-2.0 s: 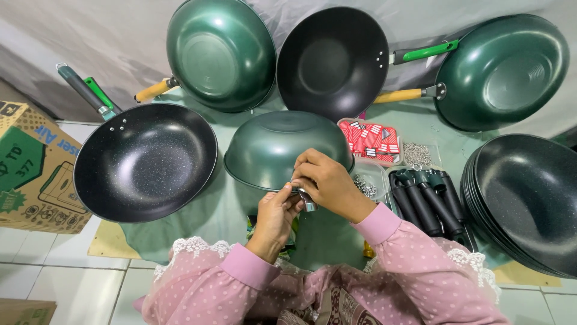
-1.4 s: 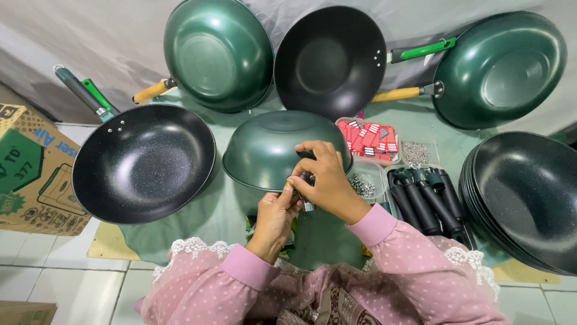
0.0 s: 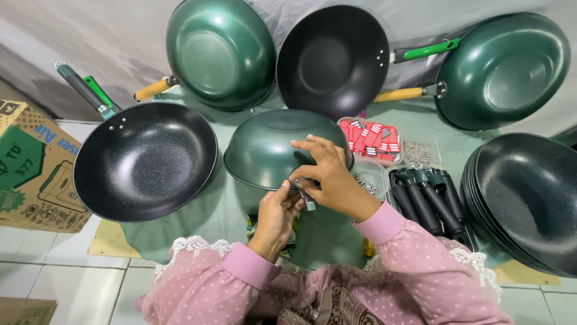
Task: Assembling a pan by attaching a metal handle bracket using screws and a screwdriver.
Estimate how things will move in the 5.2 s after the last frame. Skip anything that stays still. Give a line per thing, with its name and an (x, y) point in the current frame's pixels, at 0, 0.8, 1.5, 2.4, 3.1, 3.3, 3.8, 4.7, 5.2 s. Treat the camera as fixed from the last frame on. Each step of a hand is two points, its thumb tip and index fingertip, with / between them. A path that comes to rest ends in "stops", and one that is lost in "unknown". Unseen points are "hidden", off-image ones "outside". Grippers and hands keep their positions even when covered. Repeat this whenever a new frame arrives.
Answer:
right hand: (296, 183)/(293, 181) (295, 168)/(307, 164) (297, 177)/(296, 174) (294, 178)/(295, 182) (308, 154)/(313, 155) (322, 143)/(323, 143) (295, 178)/(295, 181) (307, 157)/(313, 157) (297, 178)/(293, 178)

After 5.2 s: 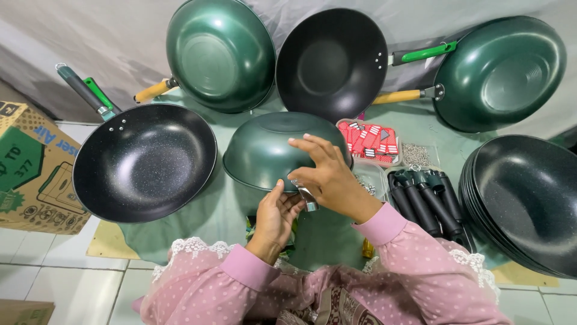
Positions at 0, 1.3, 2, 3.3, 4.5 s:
right hand: (296, 179)/(293, 179) (306, 157)/(310, 158) (294, 178)/(296, 182) (298, 173)/(300, 172) (292, 182)/(304, 179)

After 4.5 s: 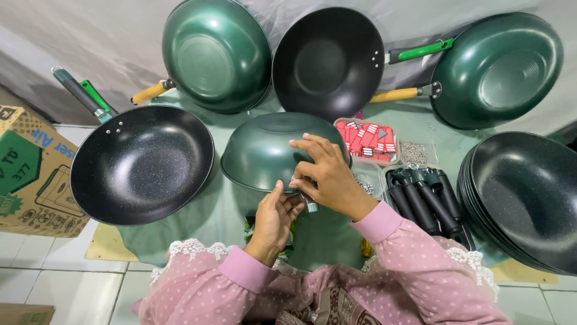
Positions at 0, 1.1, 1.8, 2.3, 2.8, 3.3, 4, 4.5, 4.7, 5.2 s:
right hand: (289, 182)/(301, 179) (289, 182)/(295, 181) (287, 183)/(301, 180) (298, 165)/(302, 162) (293, 179)/(297, 181) (291, 182)/(300, 181) (295, 166)/(304, 168) (291, 181)/(294, 180) (291, 179)/(295, 180) (288, 182)/(299, 180)

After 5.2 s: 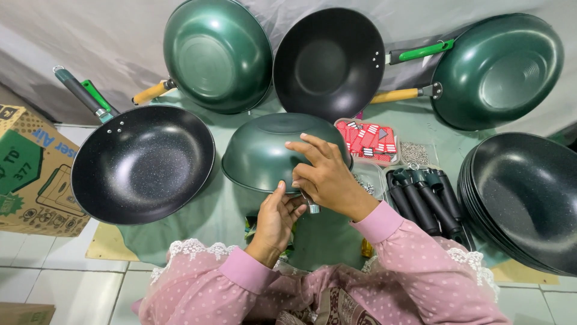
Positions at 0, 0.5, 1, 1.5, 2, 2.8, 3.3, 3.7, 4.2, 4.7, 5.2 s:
left hand: (282, 180)/(284, 197) (283, 180)/(284, 198) (282, 180)/(288, 193) (282, 180)/(291, 191) (282, 180)/(289, 193) (283, 181)/(289, 192) (282, 181)/(287, 193) (282, 180)/(291, 191) (283, 181)/(291, 191) (279, 179)/(295, 189) (275, 175)/(298, 184)
right hand: (289, 182)/(299, 180) (290, 183)/(301, 181) (293, 174)/(304, 173) (296, 174)/(299, 175) (291, 180)/(301, 180) (293, 182)/(301, 180) (302, 159)/(309, 160) (291, 181)/(299, 179) (293, 182)/(300, 179) (332, 156)/(320, 153) (328, 158)/(310, 135)

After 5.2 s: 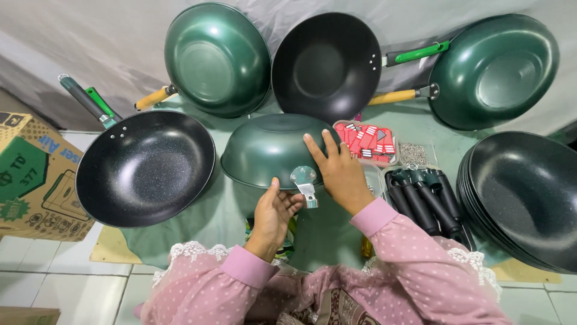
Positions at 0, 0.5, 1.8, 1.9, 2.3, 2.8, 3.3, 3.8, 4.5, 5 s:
green wok with black interior and bare metal handle bracket: (284, 153) (279, 127) (291, 171) (291, 171) (290, 171) (289, 171) (282, 174) (283, 176) stops
yellow-handled screwdriver: (367, 246) (367, 246) (367, 246) (367, 246) (367, 246) (379, 233) (378, 234) (371, 250) (366, 209) (323, 168)
left hand: (274, 177)/(296, 186) (263, 174)/(288, 172) (290, 190)/(307, 191) (294, 193)/(310, 193) (325, 211)/(329, 211) (318, 225)/(317, 210) (314, 224)/(313, 214) (327, 227)/(320, 217) (345, 227)/(350, 220) (307, 182)/(306, 183)
right hand: (326, 159)/(307, 137) (327, 142)/(324, 117) (335, 193)/(339, 184) (335, 192)/(340, 184) (348, 182)/(351, 191) (366, 228)/(367, 226) (359, 233)/(363, 229) (352, 250)/(352, 244) (350, 222)/(337, 207) (359, 178)/(361, 169)

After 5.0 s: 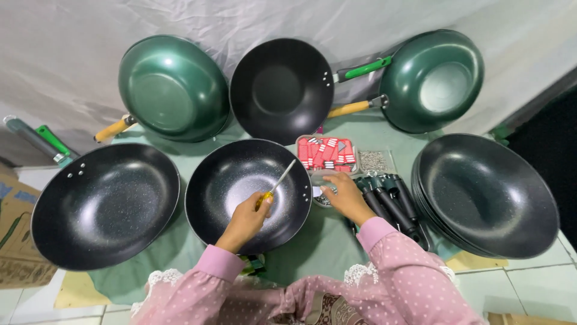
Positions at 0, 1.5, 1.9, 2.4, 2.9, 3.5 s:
right hand: (322, 187)/(323, 178) (315, 190)/(312, 189) (316, 190)/(315, 188) (315, 191)/(315, 189) (316, 191)/(315, 189) (314, 190)/(315, 197)

